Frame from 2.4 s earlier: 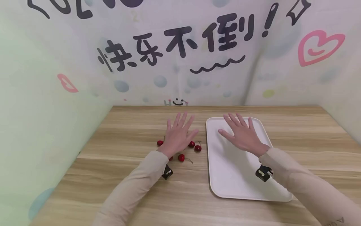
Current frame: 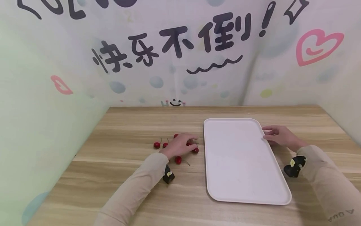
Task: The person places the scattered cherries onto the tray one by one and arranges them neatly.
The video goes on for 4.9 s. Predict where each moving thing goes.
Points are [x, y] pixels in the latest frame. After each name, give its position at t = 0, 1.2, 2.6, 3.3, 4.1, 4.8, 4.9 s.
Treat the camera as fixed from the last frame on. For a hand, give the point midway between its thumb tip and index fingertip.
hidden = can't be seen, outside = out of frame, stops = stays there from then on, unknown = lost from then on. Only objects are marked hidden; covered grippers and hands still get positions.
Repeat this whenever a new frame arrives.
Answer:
dark red cherry: [189, 144] hidden [192, 144] [224, 136] [243, 136] [250, 140] [249, 141]
left hand: [197, 142] [196, 144] [197, 138] [230, 129] [245, 129] [250, 133] [250, 134]

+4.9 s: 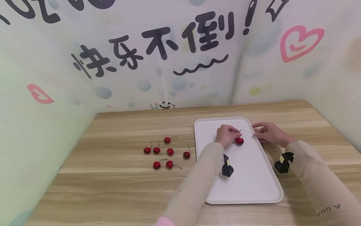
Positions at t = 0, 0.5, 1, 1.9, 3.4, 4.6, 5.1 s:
left hand: [240, 134] [240, 135] [241, 135] [239, 132] [174, 131] [174, 138] [175, 139]

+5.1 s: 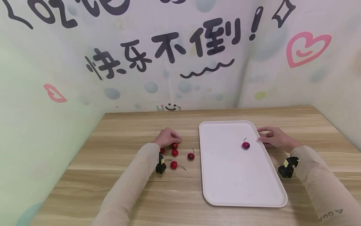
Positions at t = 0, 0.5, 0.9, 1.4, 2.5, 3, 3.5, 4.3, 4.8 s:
red cherry: [174, 145] [179, 143] [186, 142] [197, 141] [221, 143] [225, 143] [227, 141] [235, 145] [236, 145]
left hand: [180, 140] [185, 137] [191, 135] [203, 134] [224, 135] [227, 137] [229, 135] [236, 138] [237, 138]

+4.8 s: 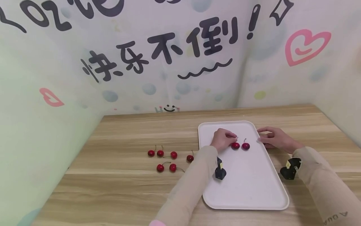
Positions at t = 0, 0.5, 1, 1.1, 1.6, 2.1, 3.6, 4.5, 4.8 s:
left hand: [236, 138] [235, 138] [235, 137] [235, 138] [235, 138] [228, 131] [174, 152] [174, 156] [175, 156]

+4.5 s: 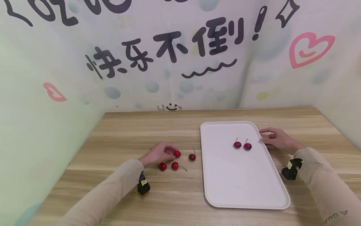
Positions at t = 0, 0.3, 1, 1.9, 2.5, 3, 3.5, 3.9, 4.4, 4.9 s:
red cherry: [177, 154] [178, 153] [177, 154] [176, 155] [178, 155] [181, 153] [191, 149] [192, 149] [199, 144] [211, 143]
left hand: [176, 154] [178, 154] [174, 153] [174, 152] [177, 151] [181, 147] [187, 146] [192, 146] [198, 141] [211, 136]

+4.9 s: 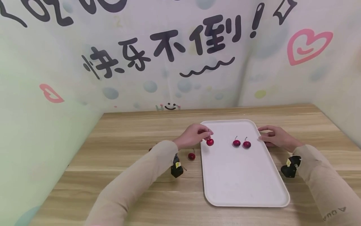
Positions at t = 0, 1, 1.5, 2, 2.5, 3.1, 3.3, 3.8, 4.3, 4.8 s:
red cherry: [210, 142] [221, 143] [224, 144] [226, 145] stops
left hand: [210, 135] [225, 135] [225, 136] [227, 138] [227, 137] stops

